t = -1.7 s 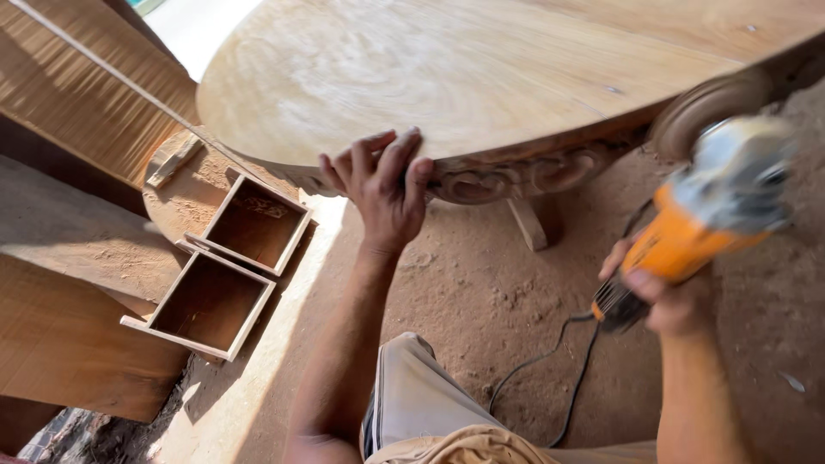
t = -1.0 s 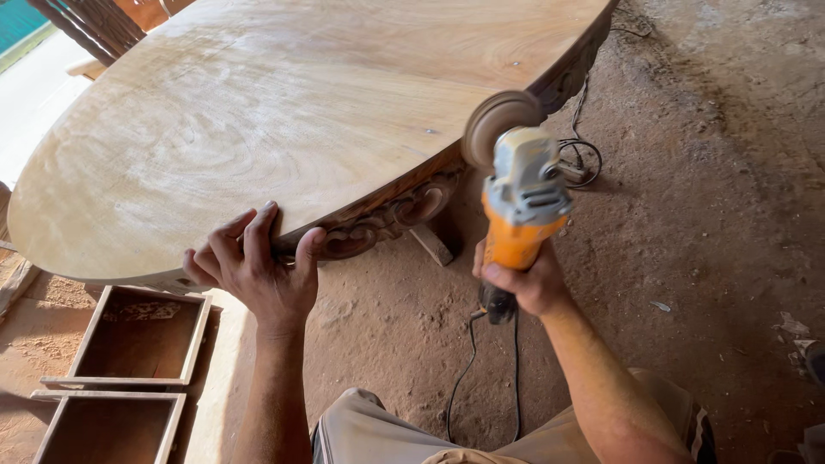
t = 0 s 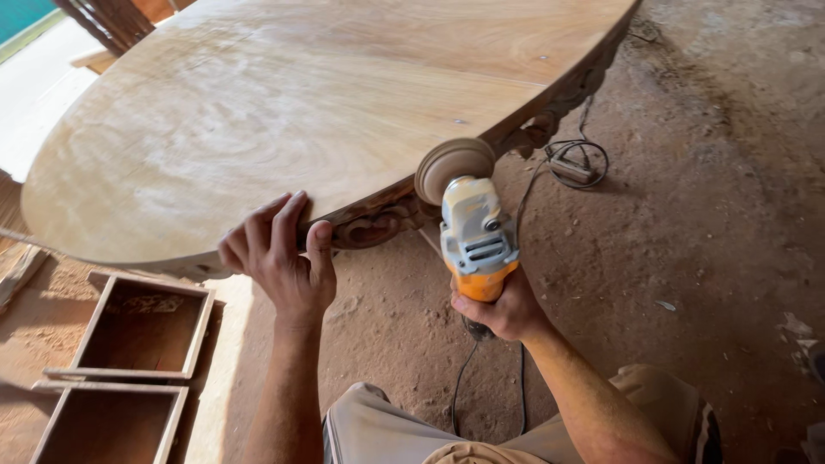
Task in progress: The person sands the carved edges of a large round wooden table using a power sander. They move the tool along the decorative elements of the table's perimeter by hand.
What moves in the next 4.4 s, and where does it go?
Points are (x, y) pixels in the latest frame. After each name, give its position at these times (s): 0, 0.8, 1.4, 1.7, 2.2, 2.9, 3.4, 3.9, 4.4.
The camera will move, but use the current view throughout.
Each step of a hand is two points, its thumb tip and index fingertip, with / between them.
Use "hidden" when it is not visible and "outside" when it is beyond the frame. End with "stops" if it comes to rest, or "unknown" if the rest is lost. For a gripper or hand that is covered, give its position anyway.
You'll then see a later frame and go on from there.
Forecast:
orange and grey power sander: (477, 245) (528, 228) (515, 226) (597, 166) (556, 200) (593, 171) (439, 249) (618, 180) (489, 253)
left hand: (319, 219)/(307, 196) (320, 210)/(317, 184) (356, 207)/(316, 188) (366, 204)/(318, 185) (351, 203)/(320, 193) (339, 197)/(325, 177) (315, 205)/(321, 170) (345, 213)/(332, 183) (273, 227)/(248, 188)
right hand: (456, 300)/(458, 280) (501, 280)/(498, 243) (487, 278)/(487, 256) (568, 222)/(554, 196) (546, 262)/(537, 241) (569, 233)/(556, 200) (443, 299)/(444, 273) (585, 231)/(576, 216) (482, 326)/(480, 310)

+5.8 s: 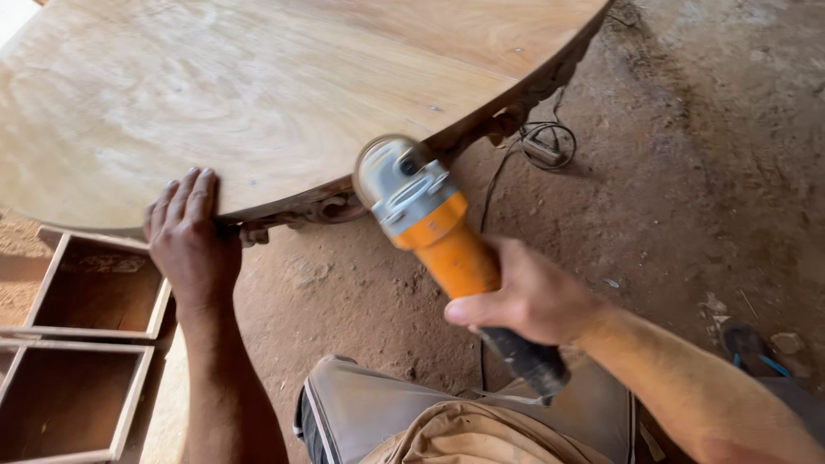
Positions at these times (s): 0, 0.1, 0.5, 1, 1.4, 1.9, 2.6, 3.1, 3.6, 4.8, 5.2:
orange and grey power sander: (432, 229) (496, 187) (669, 117) (456, 251) (671, 229) (465, 277) (372, 275) (327, 263) (453, 222) (434, 230) (501, 209)
round wooden table with carved edge: (277, 97) (277, 97) (277, 97) (277, 97) (350, 111) (288, 134) (187, 124) (332, 69) stops
left hand: (233, 201)/(213, 174) (233, 198)/(212, 173) (232, 204)/(220, 171) (242, 195)/(234, 156) (254, 201)/(241, 167) (156, 233)/(153, 193) (115, 216)/(109, 180) (137, 194)/(131, 161) (420, 287)/(404, 242) (463, 280)/(456, 250) (488, 277)/(462, 231)
right hand: (456, 312)/(456, 289) (514, 271)/(506, 253) (647, 180)/(620, 173) (465, 330)/(468, 300) (677, 206)/(659, 191) (426, 330)/(428, 304) (336, 321)/(344, 300) (320, 319)/(326, 295) (425, 277)/(431, 256) (428, 285)/(430, 266) (466, 265)/(474, 234)

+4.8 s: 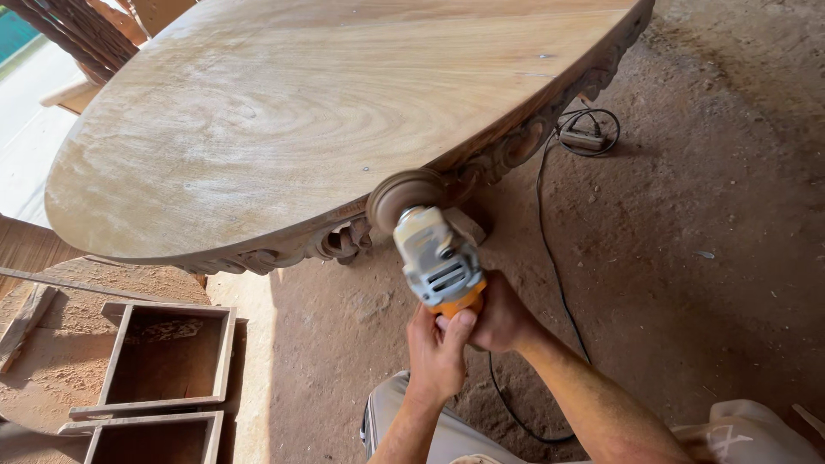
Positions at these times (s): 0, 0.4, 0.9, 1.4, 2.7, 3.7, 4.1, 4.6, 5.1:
orange and grey power sander: (440, 264) (502, 232) (369, 287) (341, 300) (335, 277) (403, 249) (349, 262) (343, 277) (448, 216)
left hand: (474, 308)/(465, 281) (500, 302)/(468, 262) (369, 345)/(386, 312) (343, 346)/(365, 314) (355, 330)/(378, 295) (391, 314)/(395, 268) (354, 322)/(372, 288) (346, 331)/(368, 298) (433, 284)/(418, 243)
right hand: (444, 324)/(443, 303) (478, 296)/(481, 263) (373, 342)/(374, 323) (357, 342)/(354, 318) (361, 324)/(359, 290) (400, 305)/(403, 272) (372, 315)/(373, 302) (354, 327)/(358, 306) (441, 277)/(442, 248)

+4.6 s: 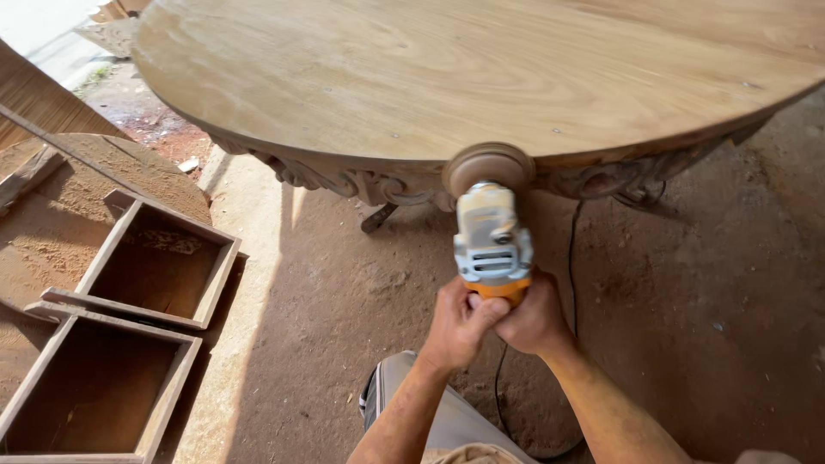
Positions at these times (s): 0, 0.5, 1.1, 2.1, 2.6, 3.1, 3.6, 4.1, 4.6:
orange and grey power sander: (492, 241) (630, 222) (457, 241) (429, 224) (425, 228) (403, 234) (473, 221) (498, 212) (437, 231)
left hand: (506, 300)/(511, 273) (619, 285)/(583, 237) (489, 295)/(496, 273) (452, 288)/(475, 268) (446, 289)/(470, 265) (430, 293)/(454, 268) (480, 288)/(490, 263) (489, 284)/(494, 258) (446, 291)/(462, 264)
right hand: (476, 297)/(487, 277) (572, 278)/(581, 250) (465, 292)/(476, 257) (452, 293)/(467, 256) (448, 289)/(461, 254) (433, 296)/(447, 257) (467, 289)/(470, 272) (469, 281)/(475, 269) (436, 295)/(445, 267)

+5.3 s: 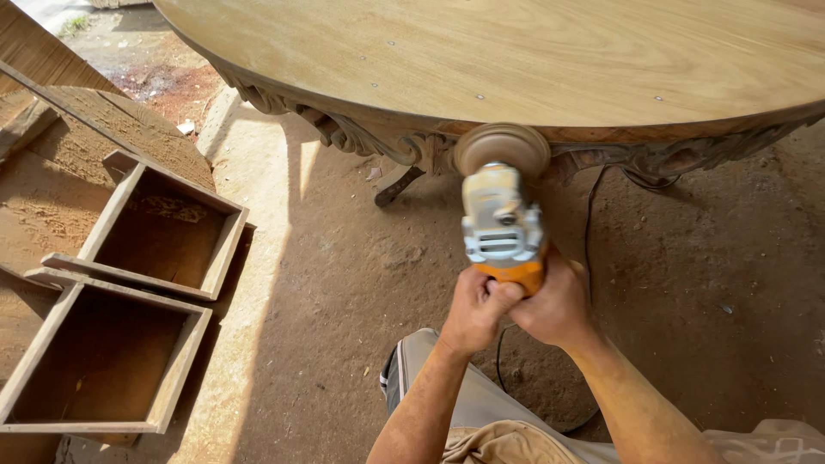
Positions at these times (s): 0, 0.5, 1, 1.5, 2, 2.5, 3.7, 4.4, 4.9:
orange and grey power sander: (501, 226) (578, 233) (605, 229) (607, 236) (575, 234) (727, 256) (716, 254) (526, 234) (406, 223)
left hand: (513, 286)/(529, 264) (580, 297)/(572, 261) (598, 296)/(593, 264) (603, 301)/(586, 261) (576, 305)/(573, 272) (709, 317)/(668, 255) (726, 322)/(682, 264) (524, 299)/(517, 263) (417, 281)/(434, 253)
right hand: (496, 283)/(514, 253) (542, 286)/(550, 265) (552, 285)/(564, 270) (557, 292)/(569, 270) (532, 293)/(542, 274) (629, 286)/(646, 266) (640, 305)/(660, 278) (487, 286)/(494, 274) (401, 275)/(417, 250)

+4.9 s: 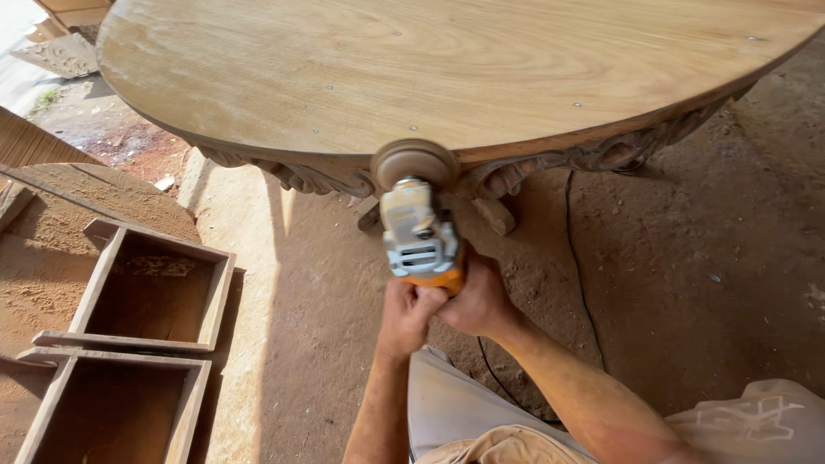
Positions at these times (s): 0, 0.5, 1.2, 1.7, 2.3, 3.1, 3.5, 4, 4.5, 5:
orange and grey power sander: (420, 238) (508, 217) (587, 230) (687, 228) outside (791, 197) outside (701, 215) outside (804, 205)
left hand: (445, 291)/(453, 260) (531, 274)/(535, 257) (609, 296)/(595, 263) (718, 292)/(679, 259) outside/(767, 186) (583, 117)/(536, 88) (558, 119)/(519, 93) (542, 128)/(511, 103) (545, 121)/(514, 97) (603, 136)/(559, 86)
right hand: (427, 288)/(437, 261) (508, 278)/(513, 250) (559, 293)/(566, 276) (639, 293)/(652, 263) (763, 244)/(772, 196) (734, 257)/(731, 219) (776, 250)/(765, 211) (680, 275)/(680, 249) (809, 223)/(787, 188) (756, 265)/(742, 233)

